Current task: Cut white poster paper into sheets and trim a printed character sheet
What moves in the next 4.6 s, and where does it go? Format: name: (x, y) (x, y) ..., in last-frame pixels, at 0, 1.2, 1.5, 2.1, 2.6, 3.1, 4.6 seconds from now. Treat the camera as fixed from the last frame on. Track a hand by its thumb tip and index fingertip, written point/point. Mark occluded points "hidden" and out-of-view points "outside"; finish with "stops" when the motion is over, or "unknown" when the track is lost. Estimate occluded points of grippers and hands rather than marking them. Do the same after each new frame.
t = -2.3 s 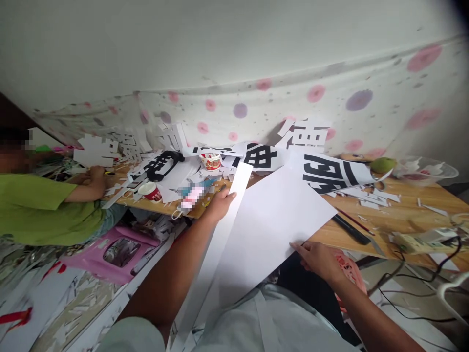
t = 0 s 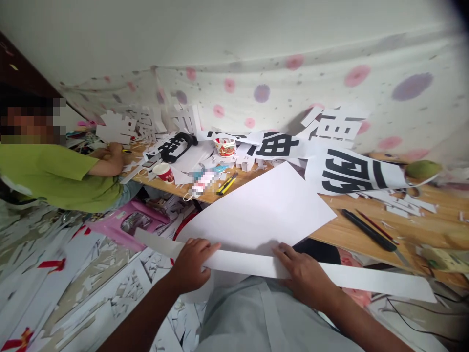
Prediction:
large white poster sheet: (245, 225) (245, 225) (245, 225) (243, 231) (258, 235) (263, 212) (279, 218)
long white paper strip: (275, 267) (267, 255) (274, 266) (273, 268) (277, 261) (286, 231) (303, 249)
left hand: (203, 267)/(220, 245) (239, 242)/(253, 234) (270, 262)/(275, 256) (205, 208)/(202, 203) (225, 205)/(219, 209) (235, 175)/(229, 180) (251, 180)/(255, 171)
right hand: (291, 277)/(272, 249) (290, 276)/(291, 280) (281, 270)/(271, 264) (290, 285)/(282, 279) (291, 281)/(289, 288) (310, 252)/(303, 251) (311, 255)/(303, 260)

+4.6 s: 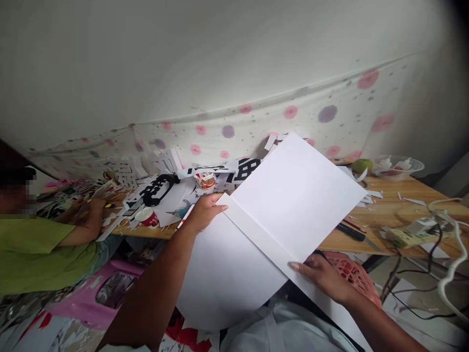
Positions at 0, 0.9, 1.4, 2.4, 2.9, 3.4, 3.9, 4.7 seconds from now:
large white poster sheet: (260, 237) (263, 241) (264, 242) (269, 237) (281, 239) (279, 244) (278, 243) (265, 237)
long white paper strip: (286, 262) (280, 274) (279, 272) (283, 263) (293, 269) (291, 273) (289, 272) (278, 260)
left hand: (228, 208)/(232, 199) (221, 211)/(224, 204) (223, 212)/(223, 202) (230, 203)/(229, 195) (239, 204)/(240, 196) (237, 206)/(236, 198) (237, 210)/(240, 199) (230, 208)/(234, 201)
right hand: (294, 266)/(293, 275) (287, 283)/(281, 281) (285, 281)/(284, 286) (294, 274)/(293, 279) (302, 283)/(304, 291) (300, 286)/(317, 304) (300, 286)/(314, 307) unknown

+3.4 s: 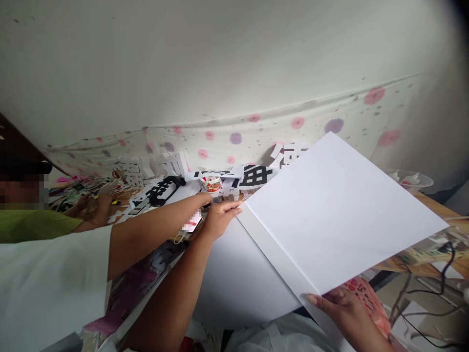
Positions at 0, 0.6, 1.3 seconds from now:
large white poster sheet: (284, 249) (283, 249) (269, 242)
long white paper strip: (296, 280) (294, 279) (283, 267)

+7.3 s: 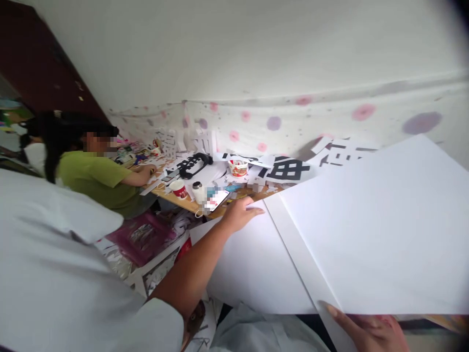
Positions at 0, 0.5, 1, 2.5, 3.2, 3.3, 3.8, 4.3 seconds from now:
large white poster sheet: (311, 254) (319, 256) (313, 255) (282, 229) (297, 232) stops
long white paper strip: (319, 288) (328, 297) (330, 298) (322, 253) (324, 259) stops
left hand: (264, 210)/(252, 212) (277, 206)/(269, 210) (282, 206)/(283, 195) (283, 186)/(279, 180) (283, 194)/(283, 184) (284, 195)/(285, 182) (285, 197)/(287, 184) (287, 196)/(292, 190)

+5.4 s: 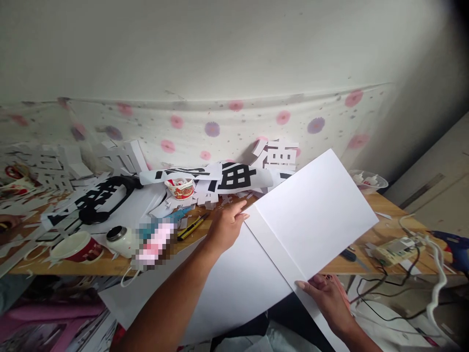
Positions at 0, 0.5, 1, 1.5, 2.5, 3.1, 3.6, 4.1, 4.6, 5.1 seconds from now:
large white poster sheet: (262, 256) (263, 258) (262, 258) (263, 258) (261, 257) (253, 255) (248, 257) (244, 263) (245, 271) (240, 275)
left hand: (247, 213)/(248, 201) (247, 215)/(249, 204) (247, 214)/(250, 205) (247, 215)/(249, 209) (246, 214)/(248, 212) (243, 211)/(240, 212) (238, 211)/(240, 214) (259, 234)/(252, 220) (273, 253)/(253, 224) (277, 259)/(251, 225)

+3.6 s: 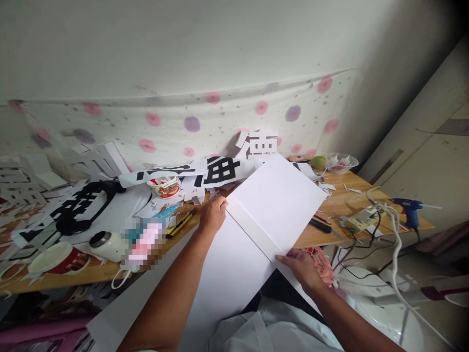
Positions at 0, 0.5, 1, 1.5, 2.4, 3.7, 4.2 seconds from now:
large white poster sheet: (238, 244) (234, 250) (236, 257) (232, 262) stops
long white paper strip: (275, 252) (277, 256) (278, 257) (280, 257) (284, 261) stops
black utility knife: (320, 225) (320, 225) (320, 225) (320, 225) (331, 229) (246, 208) (243, 209)
left hand: (224, 203)/(227, 205) (245, 221)/(238, 209) (260, 238)/(241, 214) (264, 242)/(239, 215) stops
right hand: (277, 255)/(280, 258) (280, 255)/(283, 261) (280, 255)/(285, 260) (278, 253)/(285, 262) (343, 238)/(340, 236) (248, 211)/(245, 205) (246, 214)/(241, 207)

